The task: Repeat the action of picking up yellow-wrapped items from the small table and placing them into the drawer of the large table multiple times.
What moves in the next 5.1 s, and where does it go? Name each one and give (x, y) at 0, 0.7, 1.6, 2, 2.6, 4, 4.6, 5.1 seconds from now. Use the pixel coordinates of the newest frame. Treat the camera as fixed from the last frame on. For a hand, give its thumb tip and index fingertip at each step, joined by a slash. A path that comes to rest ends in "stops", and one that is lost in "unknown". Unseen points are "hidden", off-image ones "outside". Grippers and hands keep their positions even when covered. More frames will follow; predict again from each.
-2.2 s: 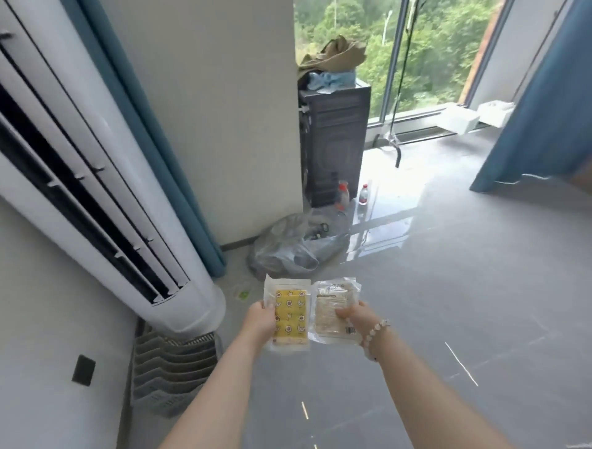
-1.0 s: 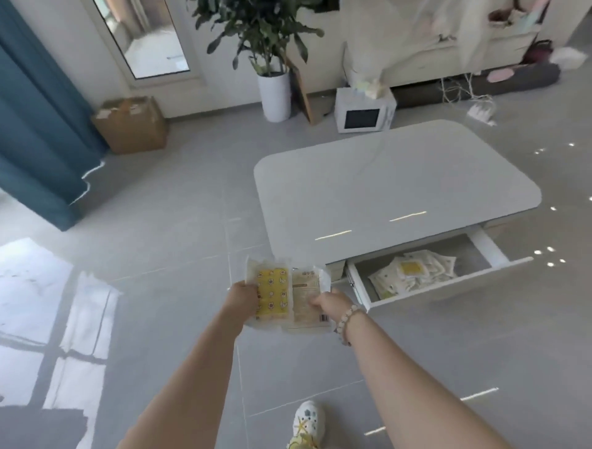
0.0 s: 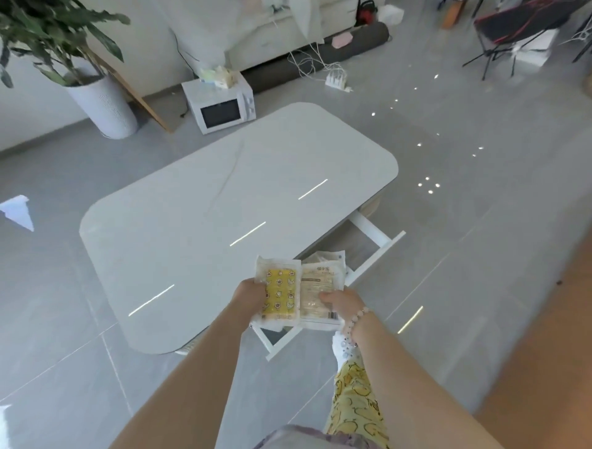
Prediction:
yellow patterned packet bunch: (279, 292) (336, 250) (306, 277) (305, 280) (299, 244) hidden hidden hidden
packet bunch with beige printed back: (319, 293) (362, 251) (319, 269) (317, 270) (308, 233) hidden hidden hidden
left hand: (259, 284)/(270, 288) (320, 249)/(331, 250) (294, 279)/(299, 282) (295, 281)/(287, 285) (283, 242)/(278, 243) unknown
right hand: (318, 293)/(316, 292) (360, 248)/(355, 249) (318, 271)/(316, 271) (318, 269)/(322, 259) (306, 217)/(302, 214) outside unknown

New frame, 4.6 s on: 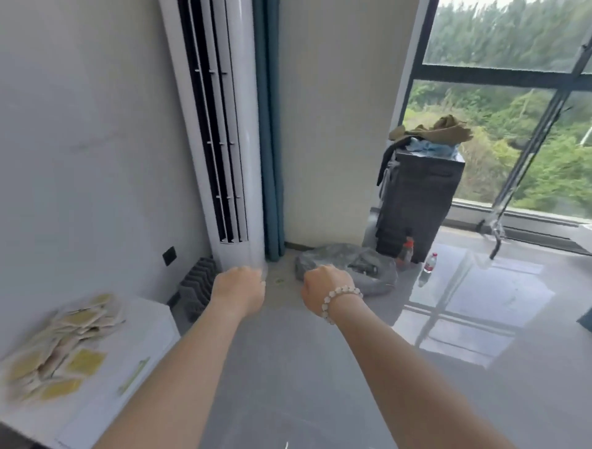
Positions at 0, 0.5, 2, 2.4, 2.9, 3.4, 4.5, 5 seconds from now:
yellow and white packet bunch: hidden hidden hidden (92, 318) (92, 318) (89, 320) (113, 315) (107, 304)
left hand: (262, 274)/(254, 278) (147, 262)/(142, 268) outside (4, 354)/(6, 365) (76, 359)/(39, 396) (85, 356)/(43, 394) (80, 369)/(47, 400) (75, 368)/(44, 401)
right hand: (309, 280)/(310, 282) (185, 253)/(194, 257) (11, 293)/(28, 296) (73, 312)/(85, 315) (107, 317)/(131, 306) (93, 317)/(127, 323) (129, 310)/(144, 313) unknown

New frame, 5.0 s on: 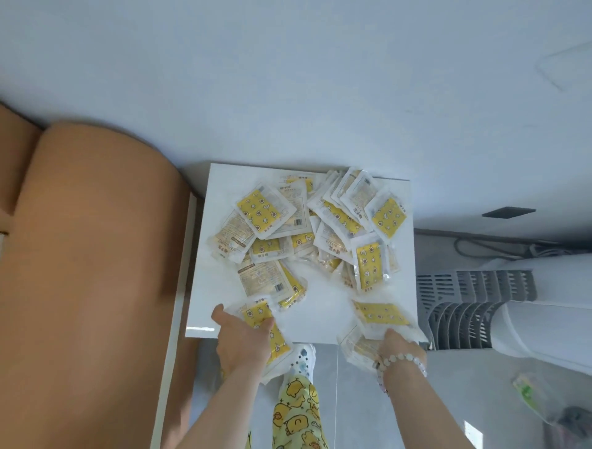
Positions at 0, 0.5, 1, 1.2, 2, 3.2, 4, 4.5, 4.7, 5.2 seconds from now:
yellow patterned packet bunch: (265, 331) (261, 302) (523, 347) outside hidden hidden hidden hidden hidden outside
yellow and white packet bunch: (385, 322) (406, 349) outside outside hidden hidden hidden hidden hidden outside
left hand: (270, 316)/(221, 306) (275, 284)/(220, 263) outside/(513, 284) unknown

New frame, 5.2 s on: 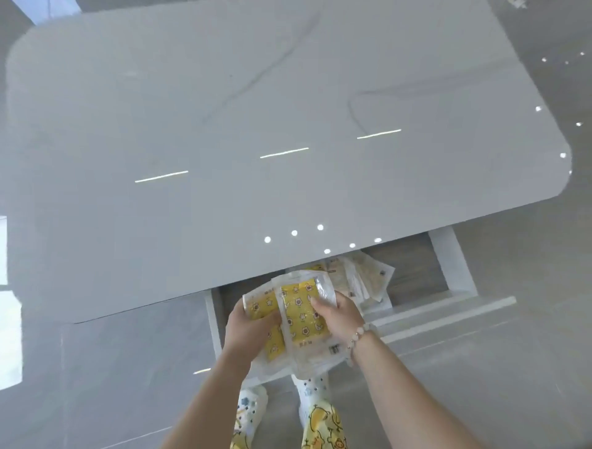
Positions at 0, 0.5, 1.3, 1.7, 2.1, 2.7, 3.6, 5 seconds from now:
yellow patterned packet bunch: (265, 324) (281, 317) (283, 311) (282, 312) hidden hidden hidden hidden
yellow and white packet bunch: (305, 315) (302, 305) (312, 298) (311, 298) hidden hidden hidden hidden
left hand: (279, 313)/(274, 301) (287, 310)/(284, 304) (285, 310)/(250, 299) (274, 316)/(259, 298) outside unknown
right hand: (309, 294)/(316, 295) (307, 289)/(311, 287) (322, 298)/(339, 281) (321, 291)/(323, 278) outside/(15, 205) unknown

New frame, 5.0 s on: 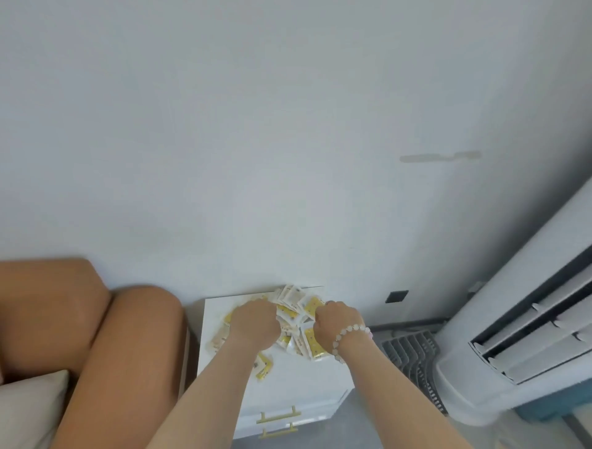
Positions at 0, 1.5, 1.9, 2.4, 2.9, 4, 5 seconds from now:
crinkled beige-backed packet bunch: (263, 366) (249, 363) (252, 364) (259, 379) (322, 310) outside hidden
small yellow packet bunch: (315, 343) (313, 338) (315, 337) (321, 356) (385, 327) outside hidden
left hand: (266, 314)/(268, 317) (266, 358)/(237, 359) (258, 373)/(246, 360) (252, 383)/(256, 373) (327, 305)/(324, 299) outside unknown
right hand: (323, 314)/(324, 321) (294, 345)/(317, 329) (315, 350)/(315, 333) (326, 361)/(323, 352) (383, 329)/(381, 330) outside unknown

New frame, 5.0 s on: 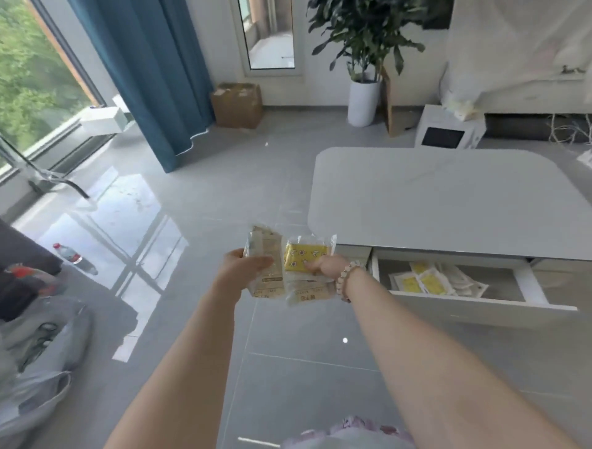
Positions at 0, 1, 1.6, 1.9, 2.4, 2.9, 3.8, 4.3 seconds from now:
crinkled beige-backed packet bunch: (265, 262) (413, 214) (486, 228) (511, 237) (500, 268) (470, 290) (482, 251) hidden
small yellow packet bunch: (307, 263) (442, 230) (512, 247) (539, 253) (522, 278) (484, 294) (505, 253) hidden
left hand: (270, 261)/(267, 256) (419, 212)/(417, 210) (495, 228)/(493, 224) (520, 235)/(513, 235) (510, 263)/(488, 264) (473, 286)/(457, 280) (480, 251)/(469, 253) (455, 126)/(443, 134)
right hand: (303, 260)/(311, 266) (437, 223)/(442, 234) (508, 239)/(511, 250) (531, 241)/(529, 256) (518, 272)/(519, 281) (484, 294)/(482, 299) (514, 251)/(509, 255) (478, 114)/(474, 124)

